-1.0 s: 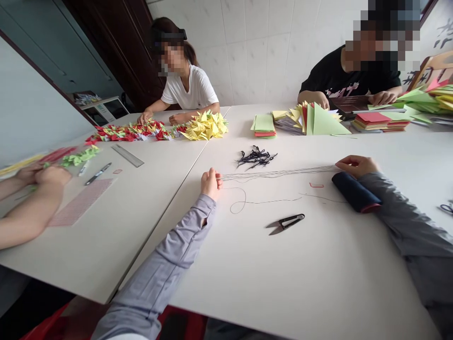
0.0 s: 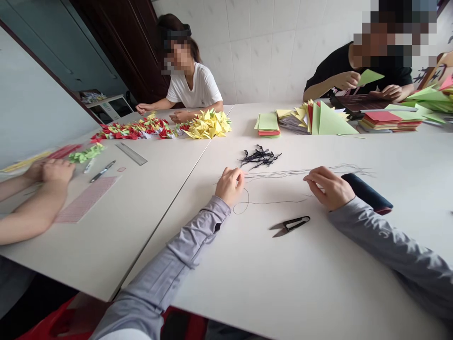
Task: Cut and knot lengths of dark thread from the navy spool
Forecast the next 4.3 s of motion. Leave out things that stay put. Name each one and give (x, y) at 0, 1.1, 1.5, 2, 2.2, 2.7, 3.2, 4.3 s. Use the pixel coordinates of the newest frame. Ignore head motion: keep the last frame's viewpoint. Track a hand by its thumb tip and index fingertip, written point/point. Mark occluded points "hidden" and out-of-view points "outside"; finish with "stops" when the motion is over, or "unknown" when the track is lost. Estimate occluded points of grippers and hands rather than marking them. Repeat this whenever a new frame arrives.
navy thread spool: (368, 194) (368, 194) (368, 194) (368, 194) (368, 194) (368, 194) (317, 186) (319, 191)
dark thread strand from the spool: (265, 203) (265, 203) (265, 203) (265, 203) (265, 203) (265, 203) (295, 193) (303, 194)
left hand: (244, 177)/(246, 180) (244, 173)/(244, 177) (242, 172)/(243, 176) (245, 172)/(248, 175) (246, 172)/(249, 176) (262, 174)/(263, 178) (304, 169)/(300, 174) (314, 190)/(307, 197)
right hand: (311, 179)/(304, 180) (307, 181)/(302, 183) (307, 182)/(302, 183) (306, 182)/(302, 184) (311, 181)/(304, 182) (331, 181)/(332, 172) (313, 176)/(307, 163) (310, 182)/(305, 168)

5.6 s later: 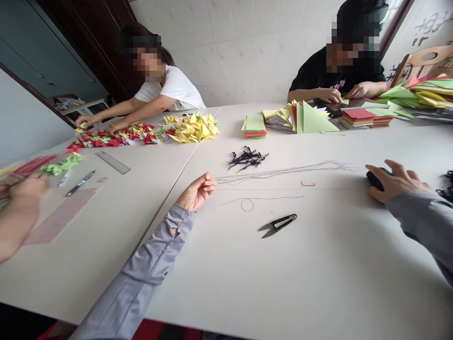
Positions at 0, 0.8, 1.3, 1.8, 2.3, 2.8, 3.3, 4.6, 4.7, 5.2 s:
navy thread spool: hidden (305, 192) (311, 191) (320, 190) (317, 201) (335, 188) (388, 185) (322, 209) stops
dark thread strand from the spool: (283, 190) (272, 196) (296, 198) (302, 196) (300, 198) (291, 200) (265, 203) (260, 203) (260, 202) (257, 205)
left hand: (210, 175)/(204, 177) (263, 175)/(263, 183) (304, 194)/(296, 195) (305, 199)/(301, 203) (302, 199)/(296, 202) (285, 188)/(278, 193) (246, 175)/(243, 181) (264, 183)/(263, 192) stops

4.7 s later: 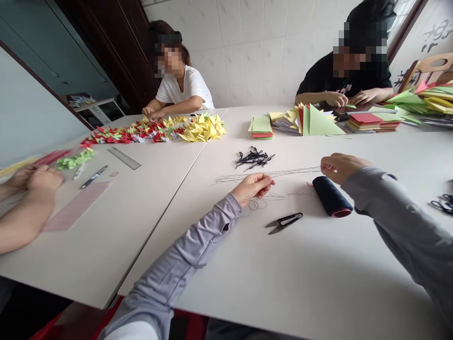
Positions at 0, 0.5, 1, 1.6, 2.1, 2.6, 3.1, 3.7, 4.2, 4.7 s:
dark thread strand from the spool: (268, 197) (265, 199) (265, 196) (264, 196) (262, 195) (264, 196) (266, 198) (282, 184) (278, 183) (271, 189)
left hand: (277, 178)/(273, 185) (275, 176)/(273, 184) (272, 177)/(270, 183) (274, 176)/(272, 183) (268, 176)/(267, 181) (271, 176)/(267, 182) (275, 179)/(272, 186) (275, 171)/(287, 187) (272, 173)/(281, 181) (274, 173)/(276, 177)
right hand: (326, 169)/(324, 173) (323, 165)/(310, 163) (313, 175)/(313, 181) (310, 167)/(296, 164) (306, 171)/(305, 178) (326, 170)/(329, 173) (317, 163)/(311, 166) (293, 165)/(292, 169) (288, 177)/(288, 181) (278, 198)/(278, 200)

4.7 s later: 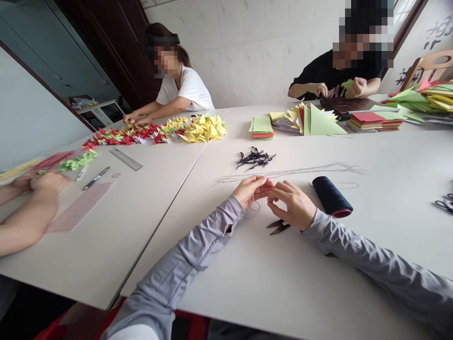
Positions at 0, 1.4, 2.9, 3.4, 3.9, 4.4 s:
right hand: (272, 202)/(271, 204) (266, 216)/(266, 218) (261, 192)/(262, 193) (260, 195)/(262, 195) (261, 196)/(263, 195) (271, 181)/(271, 183)

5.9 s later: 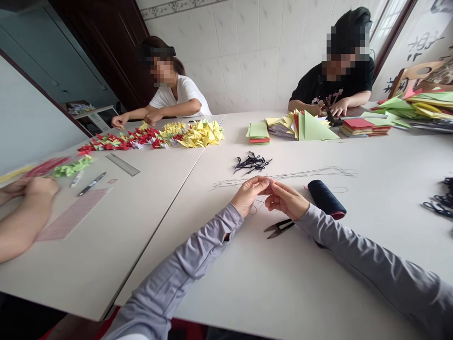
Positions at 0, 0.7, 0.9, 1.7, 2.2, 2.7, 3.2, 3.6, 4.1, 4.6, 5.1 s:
dark thread strand from the spool: (270, 186) (253, 193) (254, 194) (259, 197) (253, 198) (262, 200) (288, 186) (288, 185) (290, 185) (289, 187) (281, 196)
left hand: (270, 180)/(273, 183) (228, 204)/(225, 207) (220, 207)/(216, 210) (211, 203)/(207, 208) (189, 202)/(185, 207) (260, 171)/(258, 175) (290, 181)/(288, 184) (291, 181)/(289, 187) (295, 185)/(290, 191) (290, 187)/(282, 192) (289, 185)/(281, 191)
right hand: (271, 184)/(265, 188) (281, 179)/(282, 187) (289, 180)/(292, 186) (311, 188)/(311, 193) (319, 192)/(318, 198) (305, 192)/(300, 197) (294, 184)/(289, 187) (293, 184)/(290, 186) (297, 183)/(293, 187) (307, 182)/(303, 183) (288, 222)/(282, 216)

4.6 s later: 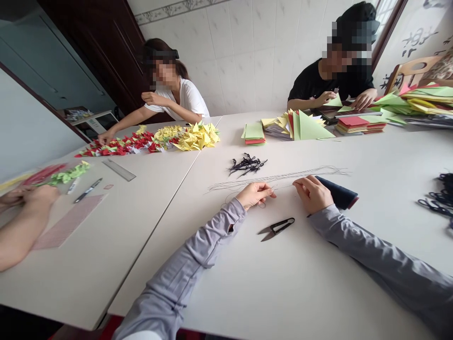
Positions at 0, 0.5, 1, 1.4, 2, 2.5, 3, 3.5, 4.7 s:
black thread snips: (278, 229) (275, 223) (292, 191) (290, 197) (287, 194) (286, 195) (285, 195) (286, 196) (275, 220)
dark thread strand from the spool: (280, 190) (271, 199) (268, 197) (268, 198) (269, 198) (269, 198) (268, 199) stops
left hand: (279, 190)/(273, 195) (278, 189)/(271, 194) (276, 187)/(271, 192) (275, 185)/(271, 190) (277, 189)/(271, 193) (277, 189)/(271, 194) (276, 190)/(270, 194) (276, 189)/(270, 194) (270, 185)/(270, 190)
right hand: (297, 185)/(294, 185) (278, 226)/(272, 219) (288, 194)/(282, 193) (285, 183)/(284, 200) (283, 182)/(284, 197) (282, 183)/(285, 198) (282, 183)/(284, 199) (279, 183)/(285, 199) (272, 222)/(269, 216)

